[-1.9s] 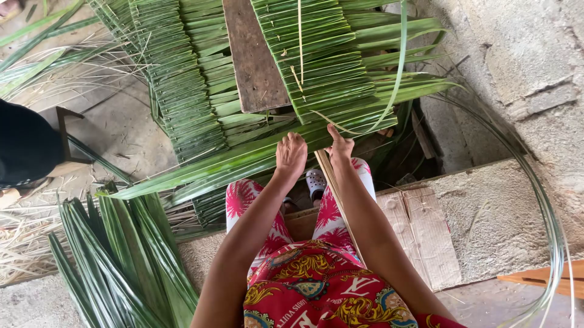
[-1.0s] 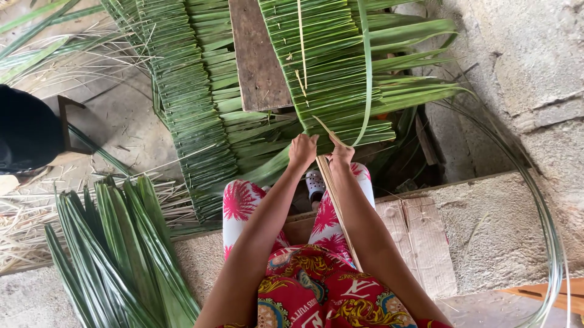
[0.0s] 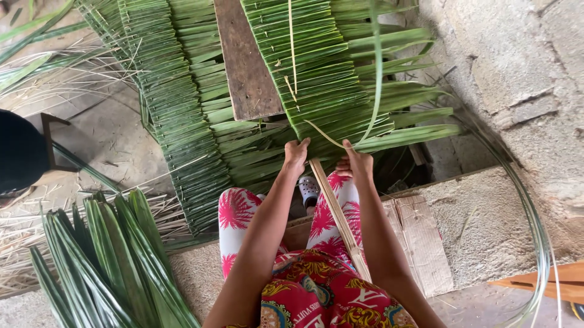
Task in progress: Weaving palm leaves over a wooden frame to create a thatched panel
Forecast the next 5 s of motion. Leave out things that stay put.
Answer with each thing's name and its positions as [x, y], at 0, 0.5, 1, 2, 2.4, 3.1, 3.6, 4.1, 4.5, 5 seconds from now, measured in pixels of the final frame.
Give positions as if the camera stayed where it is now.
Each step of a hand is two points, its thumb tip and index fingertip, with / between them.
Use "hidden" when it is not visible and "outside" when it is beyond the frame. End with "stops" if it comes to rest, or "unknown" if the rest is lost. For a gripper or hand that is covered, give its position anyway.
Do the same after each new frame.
pair of long palm leaflets: [370, 142] [364, 128] [367, 126] [358, 140] [353, 131] [350, 132] [350, 127] [350, 130] [350, 133] [356, 136]
left hand: [308, 139]/[307, 144] [312, 138]/[308, 142] [312, 137]/[310, 139] [291, 150]/[308, 153] [302, 151]/[318, 158] [300, 151]/[318, 153] [301, 149]/[318, 154] [309, 126]/[301, 132] [308, 128]/[301, 130] [308, 125]/[299, 128]
right hand: [344, 139]/[343, 158] [373, 111]/[363, 128] [373, 106]/[373, 118] [367, 128]/[376, 145] [364, 115]/[377, 129] [358, 120]/[368, 134] [360, 110]/[371, 125] [359, 116]/[364, 126] [356, 115]/[358, 129] [335, 122]/[329, 131]

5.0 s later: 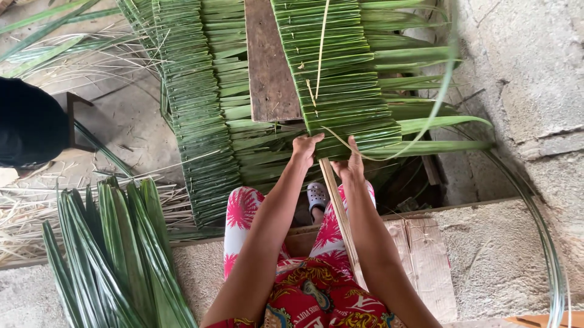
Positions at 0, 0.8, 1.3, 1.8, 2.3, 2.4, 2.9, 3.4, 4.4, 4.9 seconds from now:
palm thatch panel on a wooden slat: [331, 71] [327, 67] [326, 62] [326, 59] [327, 62] [327, 59] [327, 64] stops
pair of long palm leaflets: [370, 149] [367, 139] stops
long thin stitching strip: [452, 55] [452, 55] [462, 18] [433, 78] [469, 148] [327, 191] [398, 78] [419, 182] [481, 126] [487, 148]
left hand: [322, 133]/[313, 134] [325, 131]/[318, 132] [313, 96]/[310, 87] [313, 76]/[310, 76] [320, 118]/[319, 121] [320, 119]/[318, 122] [324, 124]/[323, 125] [327, 130]/[324, 131] [322, 143]/[324, 148] [292, 148]/[302, 147]
right hand: [350, 133]/[343, 141] [331, 130]/[336, 139] [329, 131]/[339, 139] [330, 132]/[336, 136] [332, 128]/[335, 134] [333, 131]/[336, 136] [333, 133]/[337, 138] [332, 136]/[334, 142] [335, 132]/[340, 136] [337, 131]/[340, 131]

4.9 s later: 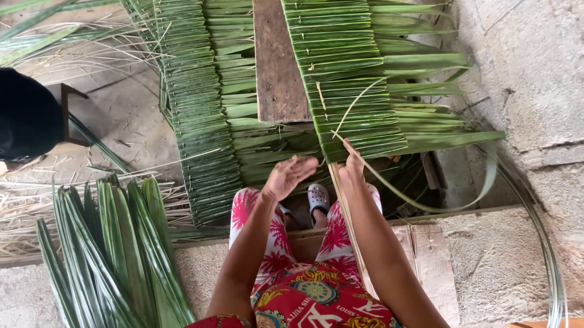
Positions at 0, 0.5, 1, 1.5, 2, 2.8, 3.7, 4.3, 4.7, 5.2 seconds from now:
palm thatch panel on a wooden slat: [339, 75] [339, 76] [341, 77] [341, 76] [342, 76] [339, 61] stops
long thin stitching strip: [491, 164] [466, 161] [472, 164] [480, 168] [474, 165] [431, 170] [362, 63] [355, 91] [353, 86] [362, 88]
left hand: [299, 157]/[309, 156] [328, 160]/[329, 161] [328, 157]/[331, 159] [336, 157]/[338, 162] [322, 155]/[329, 157] [347, 125]/[347, 127] [321, 79]/[321, 82] [333, 120]/[333, 121] [322, 122]/[327, 121] [358, 157]/[352, 161]
right hand: [342, 140]/[345, 140] [342, 131]/[349, 143] [341, 134]/[349, 144] [341, 136]/[346, 144] [341, 136]/[347, 145] [341, 134]/[348, 143] [344, 137]/[353, 147] [342, 140]/[351, 150] [342, 137]/[348, 146] [348, 139]/[351, 151]

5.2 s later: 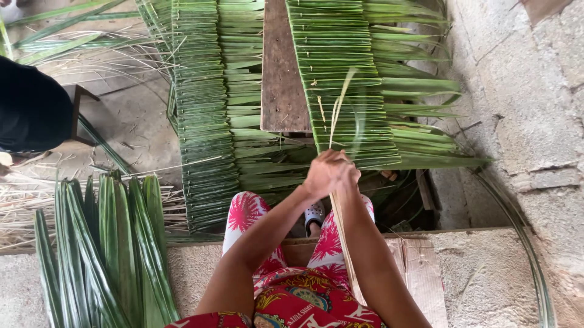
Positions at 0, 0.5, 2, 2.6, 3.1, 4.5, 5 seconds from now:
palm thatch panel on a wooden slat: [339, 82] [340, 81] [340, 79] [344, 74] [340, 84] [324, 58] [324, 58]
long thin stitching strip: [360, 105] [400, 82] [474, 172] [374, 114] [313, 93] stops
left hand: [352, 167]/[347, 171] [349, 163]/[366, 139] [382, 278]/[384, 276] [366, 261]/[363, 215] [248, 234]/[270, 228] [228, 224]/[242, 210] [130, 260]/[109, 271]
right hand: [344, 151]/[347, 164] [344, 149]/[350, 164] [339, 143]/[345, 153] [345, 168]/[352, 143] [342, 167]/[327, 172] [369, 167]/[358, 163] [361, 167]/[354, 163]

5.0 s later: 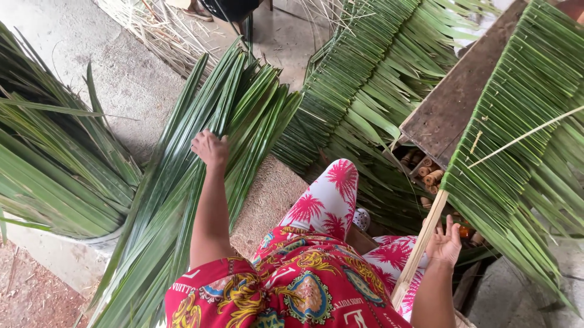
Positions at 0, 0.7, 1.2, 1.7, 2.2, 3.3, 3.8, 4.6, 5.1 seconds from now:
green palm leaflet: [208, 150] [218, 146] [230, 188] [247, 175] [247, 175] [247, 175] [247, 175] hidden hidden
dark green palm leaflet: hidden hidden hidden [203, 148] [204, 148] [231, 210] [243, 199] stops
broad green palm leaflet: hidden hidden hidden hidden hidden [199, 179] [205, 179] [216, 180] [243, 205]
left hand: [226, 137]/[208, 131] [227, 139]/[220, 130] [253, 177]/[242, 158] [228, 133]/[208, 124] [219, 140]/[212, 125] [271, 208]/[264, 190] [230, 142]/[213, 133] [263, 142]/[257, 146] [280, 184]/[270, 171]
right hand: [460, 220]/[452, 213] [455, 219]/[448, 212] [453, 216]/[448, 209] [455, 220]/[449, 213] [452, 218]/[446, 212] [453, 218]/[446, 212] [455, 222]/[449, 215] [456, 246]/[463, 246] [395, 216]/[396, 212]

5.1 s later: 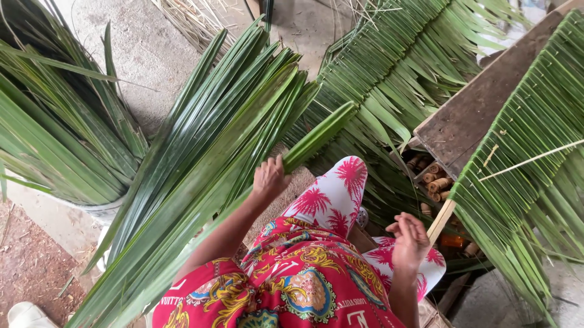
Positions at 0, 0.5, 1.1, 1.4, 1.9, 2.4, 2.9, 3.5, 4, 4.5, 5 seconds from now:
dark green palm leaflet: [265, 190] [265, 190] [265, 190] [265, 190] [265, 190] [265, 190] [265, 190] [265, 190] [275, 168] stops
broad green palm leaflet: [251, 191] [269, 198] [279, 193] stops
yellow-green palm leaflet: [208, 171] [208, 171] [208, 171] [213, 163] [214, 162] [216, 160] [268, 180] [298, 216] stops
left hand: [288, 174]/[279, 159] [303, 185]/[292, 164] [247, 129]/[240, 125] [251, 132]/[243, 123] [239, 124]/[244, 131] [237, 115]/[241, 118] [296, 153]/[296, 150] [287, 156]/[280, 154] [287, 168]/[276, 161] [284, 169]/[271, 160] [281, 168]/[267, 159]
right hand: [403, 220]/[405, 216] [399, 227]/[394, 221] [401, 232]/[398, 226] [399, 229]/[396, 223] [397, 230]/[394, 224] [398, 229]/[395, 224] [377, 209]/[371, 197] [346, 195]/[346, 185] [342, 196]/[344, 186] [346, 196]/[345, 186] [345, 198]/[340, 187]

